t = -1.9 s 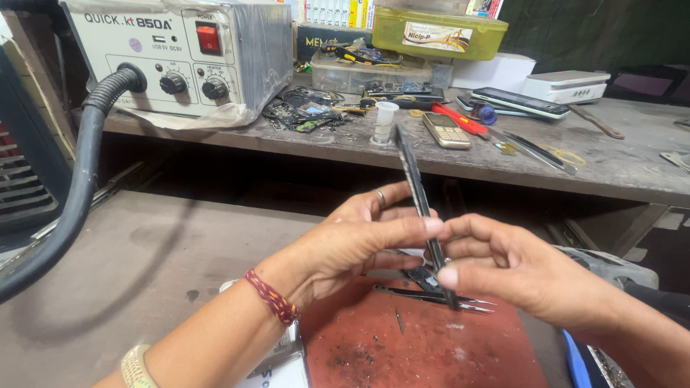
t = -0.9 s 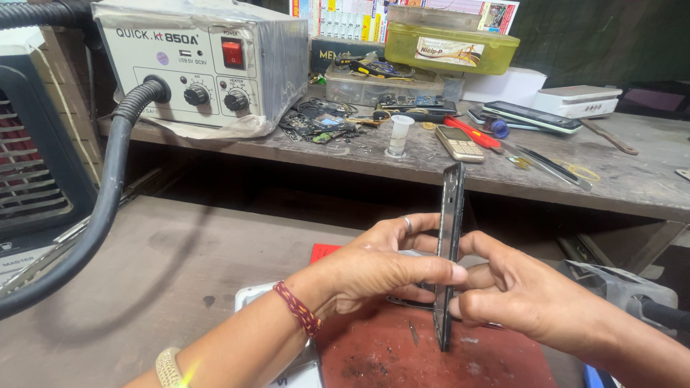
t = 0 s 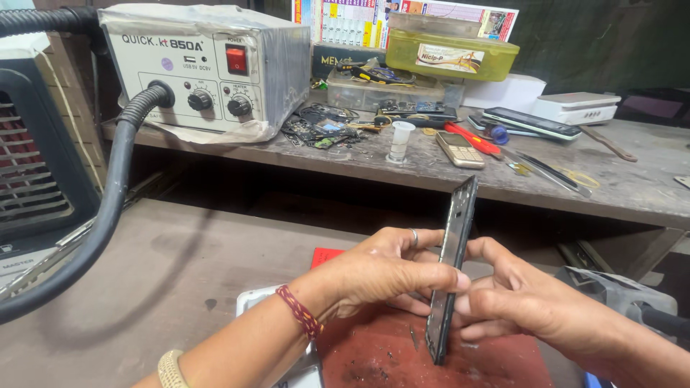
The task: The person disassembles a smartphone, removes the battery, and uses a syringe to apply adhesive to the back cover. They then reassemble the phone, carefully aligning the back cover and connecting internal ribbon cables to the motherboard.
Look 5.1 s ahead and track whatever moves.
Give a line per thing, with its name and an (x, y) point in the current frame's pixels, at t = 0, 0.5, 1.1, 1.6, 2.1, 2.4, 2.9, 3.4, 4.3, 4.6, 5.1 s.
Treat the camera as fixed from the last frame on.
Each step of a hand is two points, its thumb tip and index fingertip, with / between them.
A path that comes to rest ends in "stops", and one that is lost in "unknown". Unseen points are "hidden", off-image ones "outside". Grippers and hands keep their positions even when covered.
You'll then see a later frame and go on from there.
opened smartphone chassis: (451, 264) (450, 266) (450, 272) (450, 269) (449, 273) (449, 275) (446, 274) (446, 277) (444, 278) (447, 271) (418, 247)
black plastic motherboard cover: hidden hidden hidden hidden hidden hidden hidden hidden hidden (466, 354) (495, 351)
left hand: (459, 282)/(462, 245) (464, 278)/(456, 251) (466, 284)/(455, 264) (467, 280)/(456, 258) (465, 282)/(453, 266) (468, 283)/(454, 270) (464, 277)/(452, 274) (465, 281)/(449, 274) (459, 287)/(459, 281) (462, 277)/(467, 271) (415, 210)/(440, 251)
right hand: (467, 300)/(454, 266) (464, 307)/(455, 263) (458, 309)/(440, 268) (467, 299)/(441, 267) (459, 309)/(430, 259) (463, 313)/(430, 259) (457, 307)/(433, 270) (463, 320)/(430, 271) (452, 329)/(421, 273) (449, 320)/(434, 273) (486, 330)/(461, 303)

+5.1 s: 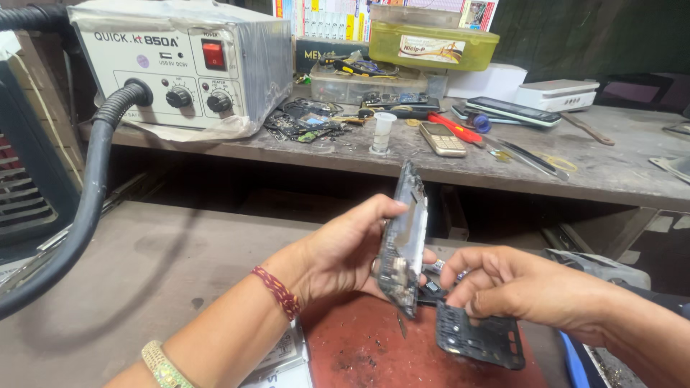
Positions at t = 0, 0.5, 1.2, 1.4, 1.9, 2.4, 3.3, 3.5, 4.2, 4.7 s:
opened smartphone chassis: (403, 237) (401, 251) (409, 271) (423, 251) (379, 280) (381, 298) (438, 337) (433, 340) (426, 356) (430, 357)
black plastic motherboard cover: (480, 335) (530, 369) stops
blue phone motherboard: (396, 282) (377, 290) (364, 283) (372, 242) (338, 225) (346, 241) (407, 291) (404, 295) (402, 320) (403, 320)
left hand: (399, 201)/(425, 241) (399, 205)/(435, 234) (401, 206)/(422, 245) (365, 210)/(391, 217) (340, 207)/(363, 211) (350, 223)/(371, 229) (408, 277)/(426, 267) (405, 285)/(421, 266) (395, 279)/(413, 262) (394, 297)/(410, 274)
right hand: (472, 315)/(447, 291) (462, 257)/(459, 250) (449, 299)/(426, 213) (453, 297)/(455, 215) (463, 314)/(467, 297) (465, 319)/(459, 313) (458, 299)/(446, 293) (454, 294)/(447, 291) (436, 291)/(424, 285) (433, 341)/(401, 293)

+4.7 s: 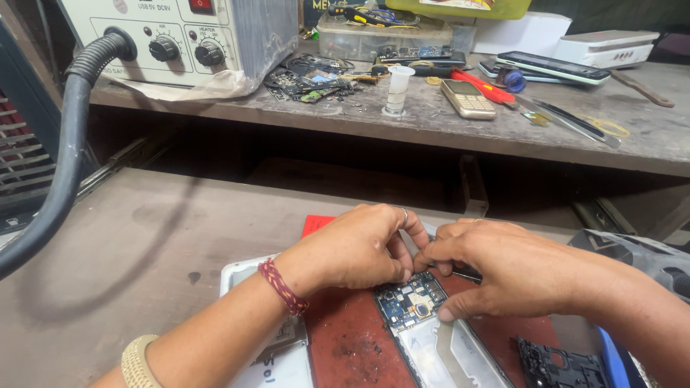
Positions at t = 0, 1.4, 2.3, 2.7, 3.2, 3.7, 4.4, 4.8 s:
opened smartphone chassis: (440, 343) (455, 337) stops
blue phone motherboard: (412, 302) (432, 298) (429, 300) (428, 298) (433, 304) (432, 297) stops
left hand: (402, 277)/(421, 253) (409, 275)/(423, 258) (421, 291)/(419, 268) (431, 308)/(416, 271) (424, 295)/(438, 288) (432, 320)/(452, 306) (437, 324)/(448, 307) (432, 313)/(445, 302)
right hand: (444, 327)/(411, 272) (456, 326)/(426, 277) (446, 316)/(428, 277) (447, 313)/(424, 273) (459, 290)/(437, 272) (460, 279)/(440, 268) stops

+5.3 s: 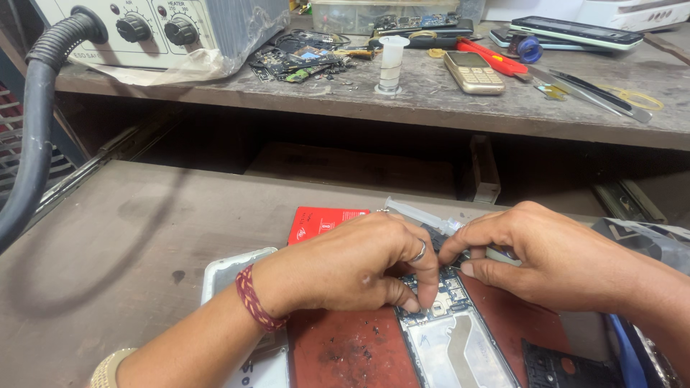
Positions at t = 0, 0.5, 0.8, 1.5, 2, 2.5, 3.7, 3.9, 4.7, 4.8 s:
left hand: (412, 312)/(426, 306) (428, 305)/(436, 289) (427, 298)/(441, 294) (402, 292)/(435, 308) (396, 287)/(438, 309) (380, 251)/(425, 256) (405, 278)/(406, 272) (407, 292)/(405, 275) (386, 268)/(410, 271) (395, 271)/(411, 270)
right hand: (468, 271)/(447, 261) (466, 271)/(441, 261) (467, 269)/(442, 261) (471, 268)/(450, 261) (470, 268)/(445, 261) (466, 267)/(443, 262) (435, 317)/(440, 264) (435, 318)/(437, 264) (449, 307)/(438, 266) (450, 302)/(437, 267)

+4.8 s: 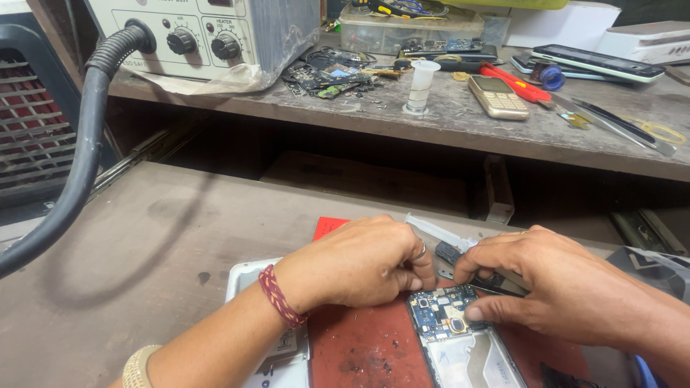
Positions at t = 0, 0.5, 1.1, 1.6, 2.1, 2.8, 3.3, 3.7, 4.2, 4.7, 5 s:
left hand: (413, 286)/(429, 286) (422, 305)/(421, 292) (415, 287)/(424, 286) (410, 284)/(423, 283) (417, 286)/(423, 286) (407, 287)/(421, 286) (408, 301)/(434, 300) (406, 300)/(425, 292) (407, 299)/(433, 299) (404, 295)/(433, 298) (413, 310)/(429, 302)
right hand: (467, 321)/(453, 285) (457, 328)/(451, 286) (469, 317)/(455, 282) (478, 297)/(455, 288) (478, 328)/(450, 287) (480, 341)/(445, 287) (481, 339)/(448, 288) (482, 340)/(449, 288) (482, 342)/(447, 289) (478, 342)/(449, 285) (477, 343)/(443, 285)

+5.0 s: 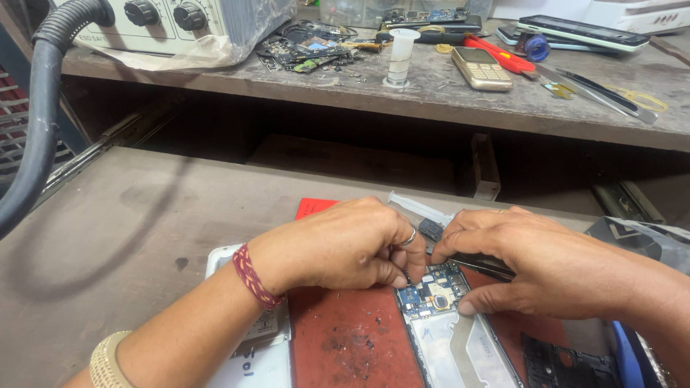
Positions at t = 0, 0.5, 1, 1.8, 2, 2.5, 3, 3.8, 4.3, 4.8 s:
left hand: (397, 287)/(413, 278) (401, 284)/(412, 272) (408, 280)/(418, 264) (411, 282)/(419, 267) (415, 286)/(415, 269) (420, 313)/(407, 274) (419, 329)/(412, 269) (414, 316)/(408, 272) (418, 323)/(410, 278) (407, 321)/(398, 277)
right hand: (461, 317)/(428, 262) (462, 316)/(426, 261) (455, 288)/(436, 266) (467, 309)/(436, 263) (468, 319)/(432, 264) (465, 313)/(434, 256) (474, 313)/(439, 259) (469, 310)/(437, 263) (466, 315)/(445, 267) (473, 315)/(454, 261)

